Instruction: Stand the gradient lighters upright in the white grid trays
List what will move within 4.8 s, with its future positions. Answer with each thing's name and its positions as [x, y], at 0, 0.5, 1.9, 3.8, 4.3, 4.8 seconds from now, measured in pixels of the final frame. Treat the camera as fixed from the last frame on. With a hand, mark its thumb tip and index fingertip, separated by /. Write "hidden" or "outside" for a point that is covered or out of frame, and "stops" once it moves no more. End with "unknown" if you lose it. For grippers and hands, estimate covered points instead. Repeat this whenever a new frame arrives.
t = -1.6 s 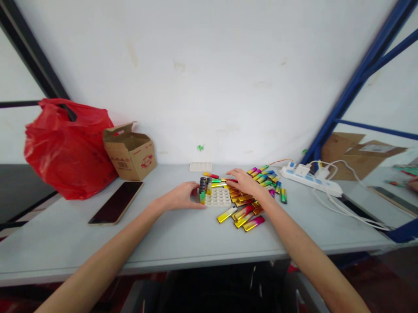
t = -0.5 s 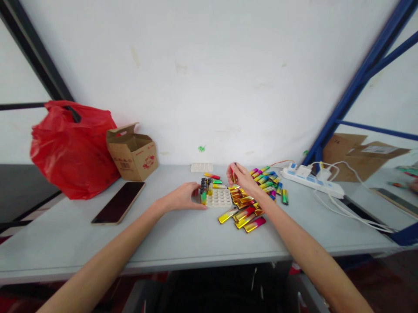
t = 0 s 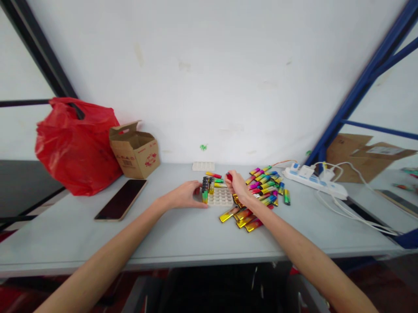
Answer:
red-gold gradient lighter: [230, 178] [226, 175] [210, 187] [210, 187] [210, 187] hidden
purple-gold gradient lighter: [255, 171] [255, 171] [254, 172] [231, 173] [214, 187] [210, 191]
right hand: [226, 168]/[231, 182] [219, 174]/[221, 180] [248, 174]/[253, 169] [225, 171]/[226, 180] [211, 187]/[217, 194] [239, 168]/[239, 174]

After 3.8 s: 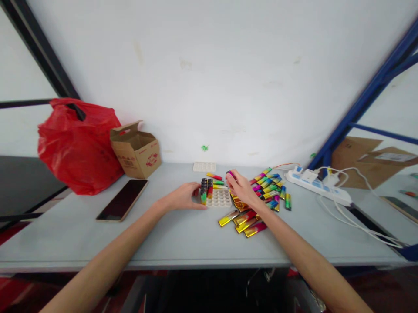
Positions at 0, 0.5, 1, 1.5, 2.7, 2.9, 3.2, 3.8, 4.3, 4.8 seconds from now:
purple-gold gradient lighter: [232, 177] [214, 190] [210, 194] [210, 194] [210, 194] [210, 194] [210, 194] hidden hidden hidden
green-gold gradient lighter: hidden hidden hidden [267, 173] [232, 183] [231, 183] [225, 182] [211, 197] [204, 200] [204, 200]
right hand: [226, 175]/[227, 184] [211, 191]/[217, 198] [240, 171]/[240, 177] [263, 171]/[264, 172] [223, 179]/[232, 188] [223, 181]/[231, 188] [220, 181]/[225, 189] [207, 199]/[215, 201] [225, 178]/[224, 179] [216, 181]/[216, 180]

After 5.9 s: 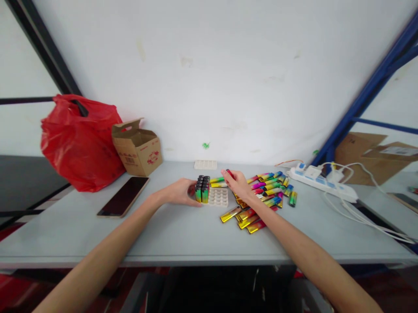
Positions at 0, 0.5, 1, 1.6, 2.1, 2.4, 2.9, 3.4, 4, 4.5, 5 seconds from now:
red-gold gradient lighter: [231, 175] [227, 176] [217, 184] [214, 184] [214, 183] [214, 183] [214, 183] [214, 183] [214, 183] hidden hidden
red-gold gradient lighter: hidden hidden hidden hidden [254, 205] [246, 199] [233, 169] [226, 178] [217, 185] [212, 186] [208, 185]
right hand: [221, 170]/[228, 183] [219, 174]/[223, 184] [213, 181]/[221, 187] [214, 185]/[216, 181] [251, 213]/[247, 209] [249, 205]/[247, 202] [235, 158]/[234, 165] [224, 174]/[232, 185] [219, 180]/[226, 188] [215, 185]/[220, 185] [221, 187]/[217, 182]

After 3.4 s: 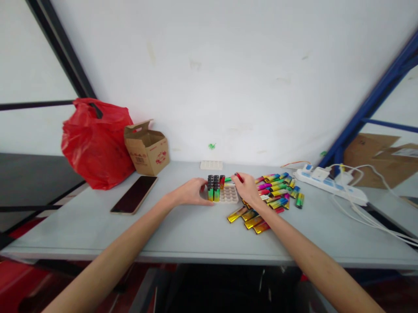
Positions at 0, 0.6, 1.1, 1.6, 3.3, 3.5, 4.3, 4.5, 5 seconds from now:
red-gold gradient lighter: [240, 178] [230, 185] [224, 186] [221, 185] [221, 185] [221, 185] hidden hidden hidden
green-gold gradient lighter: [227, 179] hidden hidden [224, 183] hidden [236, 180] [225, 186] stops
right hand: [232, 174]/[239, 185] [226, 180]/[233, 188] [222, 185]/[226, 185] [227, 187]/[223, 182] unknown

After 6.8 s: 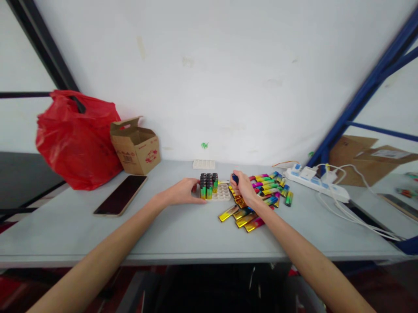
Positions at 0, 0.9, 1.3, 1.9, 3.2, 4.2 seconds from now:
blue-gold gradient lighter: [235, 179] [229, 176] [216, 187] stops
red-gold gradient lighter: hidden hidden hidden hidden [238, 174] [228, 182]
right hand: [231, 171]/[236, 185] [226, 174]/[224, 178] [216, 184]/[219, 188] [247, 177]/[238, 172] [239, 165]/[235, 173] [225, 176]/[225, 184]

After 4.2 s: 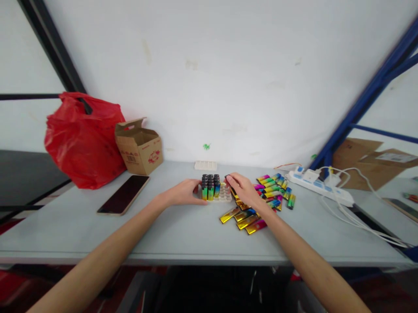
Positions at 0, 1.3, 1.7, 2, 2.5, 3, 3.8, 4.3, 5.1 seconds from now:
white grid tray: [217, 196] [217, 195] [217, 195] [217, 195] [217, 195] [217, 195] [214, 196] [212, 198] [209, 198]
red-gold gradient lighter: [229, 183] [217, 193] stops
blue-gold gradient lighter: hidden hidden [264, 176] [262, 176] [264, 167] [239, 168] [231, 176] [222, 183] [216, 184]
left hand: [209, 204]/[206, 192] [209, 204]/[203, 193] [209, 204]/[202, 193] [208, 204]/[203, 193] [208, 204]/[202, 193] [209, 204]/[204, 193] [203, 205]/[199, 195] [202, 205]/[201, 196] [200, 205]/[197, 194]
right hand: [227, 177]/[227, 185] [261, 173]/[261, 173] [270, 178]/[268, 178] [270, 172]/[271, 170] [263, 168]/[262, 166] [233, 167]/[235, 172] [228, 173]/[225, 179] [219, 183]/[225, 188] [224, 186]/[222, 183]

